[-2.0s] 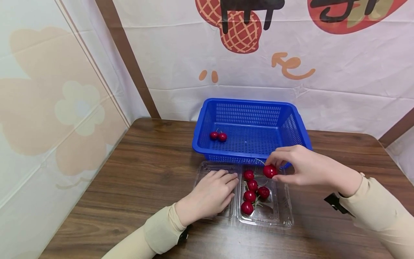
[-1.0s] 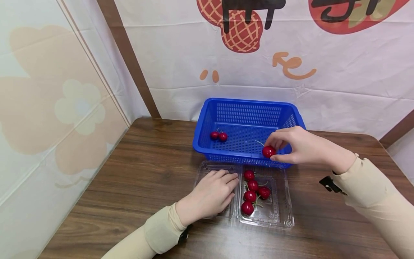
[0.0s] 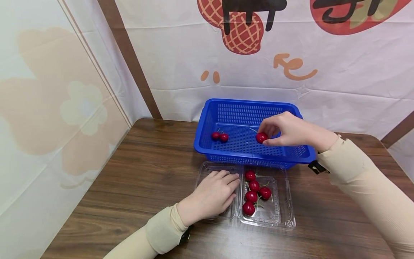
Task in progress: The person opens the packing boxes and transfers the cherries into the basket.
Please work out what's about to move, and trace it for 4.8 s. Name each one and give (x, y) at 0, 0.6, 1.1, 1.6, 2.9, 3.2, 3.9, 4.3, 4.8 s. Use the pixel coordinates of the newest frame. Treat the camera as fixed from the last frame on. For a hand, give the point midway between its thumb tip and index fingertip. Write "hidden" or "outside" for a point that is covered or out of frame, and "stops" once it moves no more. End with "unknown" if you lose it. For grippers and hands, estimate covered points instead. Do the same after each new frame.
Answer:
red cherry: (261, 137) (252, 135) (248, 134) (244, 133) (236, 132) (234, 133) (231, 135) stops
right hand: (252, 140) (244, 137) (240, 136) (235, 135) (228, 133) (227, 135) (224, 136) stops

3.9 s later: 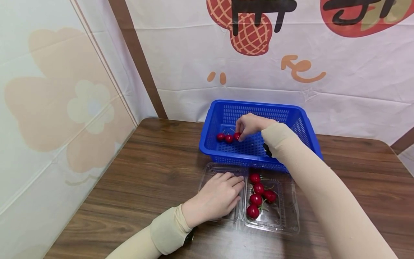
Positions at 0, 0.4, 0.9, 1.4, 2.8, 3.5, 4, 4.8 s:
right hand: (230, 137) (230, 137) (229, 138) (230, 139) (228, 138) (231, 130) (238, 127) (244, 132)

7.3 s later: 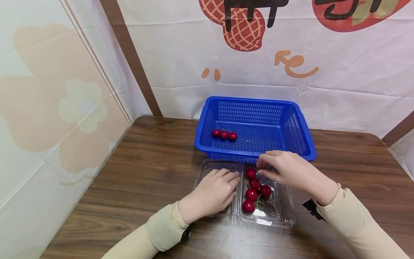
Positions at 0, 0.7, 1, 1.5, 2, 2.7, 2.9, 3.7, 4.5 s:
right hand: (250, 171) (253, 181) (254, 185) (255, 189) (255, 191) (255, 190) (254, 190) (255, 189) (258, 186)

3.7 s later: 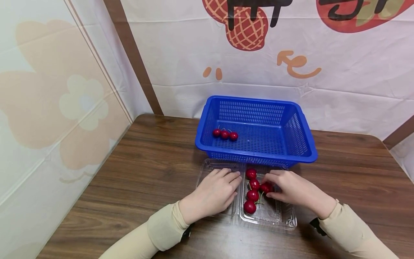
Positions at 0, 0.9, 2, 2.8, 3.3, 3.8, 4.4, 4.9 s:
red cherry: (267, 188) (268, 185) (270, 175) (270, 169) (271, 164) (269, 157) (265, 146) (262, 136)
right hand: (255, 189) (258, 187) (259, 177) (259, 172) (259, 167) (258, 160) (254, 149) (250, 140)

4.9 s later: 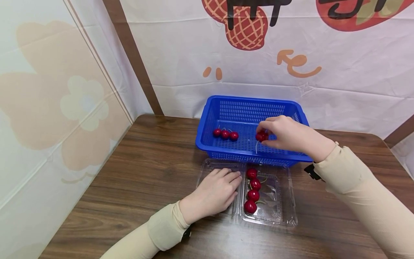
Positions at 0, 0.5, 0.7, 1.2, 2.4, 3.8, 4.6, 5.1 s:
red cherry: (262, 136) (260, 131) (258, 129) (256, 125) (248, 122) (245, 129) (243, 133) (244, 135)
right hand: (251, 140) (250, 135) (248, 133) (245, 129) (237, 125) (236, 131) (234, 135) (234, 137)

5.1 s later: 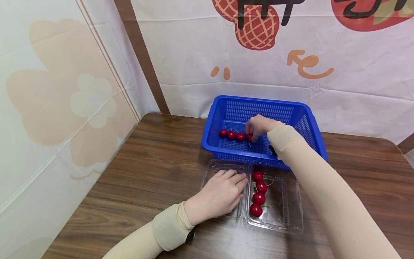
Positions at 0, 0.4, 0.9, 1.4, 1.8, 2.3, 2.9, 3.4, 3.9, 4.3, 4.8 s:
right hand: (241, 138) (240, 138) (240, 137) (240, 136) (242, 133) (247, 130) (252, 130) (258, 134) (263, 142) (264, 150) (263, 166)

